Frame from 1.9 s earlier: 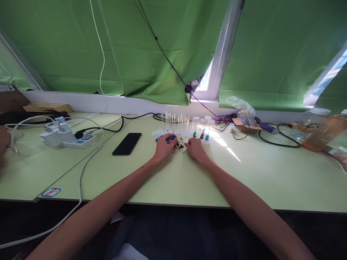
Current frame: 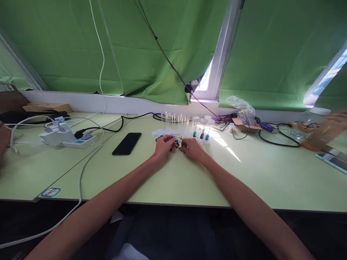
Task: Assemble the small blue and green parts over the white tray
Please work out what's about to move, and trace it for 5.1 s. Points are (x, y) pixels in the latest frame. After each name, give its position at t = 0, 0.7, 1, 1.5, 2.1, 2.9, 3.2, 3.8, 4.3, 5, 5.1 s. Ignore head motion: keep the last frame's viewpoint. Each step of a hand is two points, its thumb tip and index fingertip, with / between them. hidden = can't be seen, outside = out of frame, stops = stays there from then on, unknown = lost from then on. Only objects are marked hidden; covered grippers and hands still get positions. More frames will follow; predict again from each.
small dark green part: (181, 144) (178, 140) (178, 140) (179, 139) stops
right hand: (182, 149)/(182, 148) (177, 142)/(179, 142) (176, 140)/(180, 143) (177, 139)/(182, 143) (177, 139)/(184, 143) (177, 139)/(182, 142) (178, 139)/(181, 141) stops

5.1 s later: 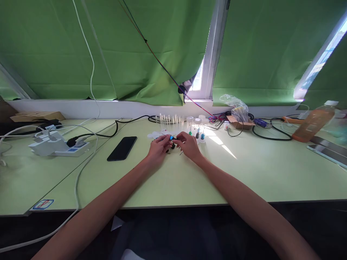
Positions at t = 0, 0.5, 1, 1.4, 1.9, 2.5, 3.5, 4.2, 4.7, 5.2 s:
right hand: (172, 138)/(177, 140) (176, 133)/(178, 144) (177, 132)/(178, 143) (172, 137)/(177, 139) (176, 133)/(179, 146) (172, 138)/(176, 139) (177, 133)/(178, 146) (174, 134)/(178, 144) (177, 133)/(179, 145) (171, 140)/(176, 141)

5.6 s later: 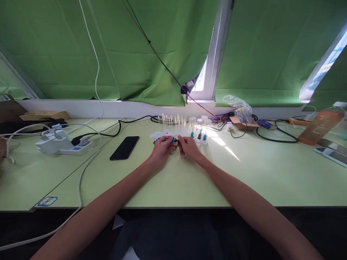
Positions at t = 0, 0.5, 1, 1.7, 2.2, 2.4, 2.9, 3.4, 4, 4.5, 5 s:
right hand: (177, 134)/(179, 147) (177, 135)/(179, 144) (173, 140)/(177, 141) (177, 134)/(179, 148) (174, 141)/(178, 139) (175, 141)/(177, 140) (176, 137)/(179, 147) (178, 134)/(179, 147) (175, 141)/(177, 142) (177, 135)/(179, 148) (175, 142)/(177, 141)

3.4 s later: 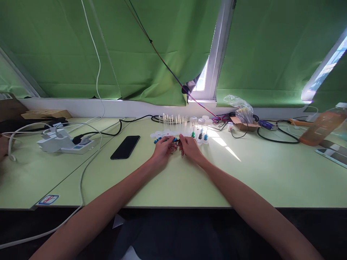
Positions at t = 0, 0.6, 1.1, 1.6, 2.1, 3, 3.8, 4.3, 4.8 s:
right hand: (179, 134)/(180, 146) (176, 140)/(178, 142) (178, 135)/(180, 147) (175, 142)/(178, 141) (177, 137)/(179, 148) (176, 141)/(178, 141) (177, 135)/(179, 145) (175, 142)/(178, 142) (177, 136)/(180, 148)

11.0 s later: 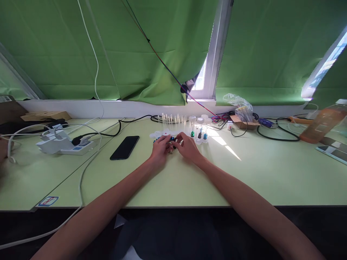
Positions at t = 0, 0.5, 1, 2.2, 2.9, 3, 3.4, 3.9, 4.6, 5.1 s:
right hand: (172, 141)/(176, 141) (175, 138)/(178, 148) (172, 140)/(176, 141) (172, 141)/(176, 140) (176, 137)/(178, 148) (176, 136)/(178, 148) (172, 142)/(176, 141) (175, 138)/(177, 146) (172, 143)/(177, 142) (176, 138)/(178, 148)

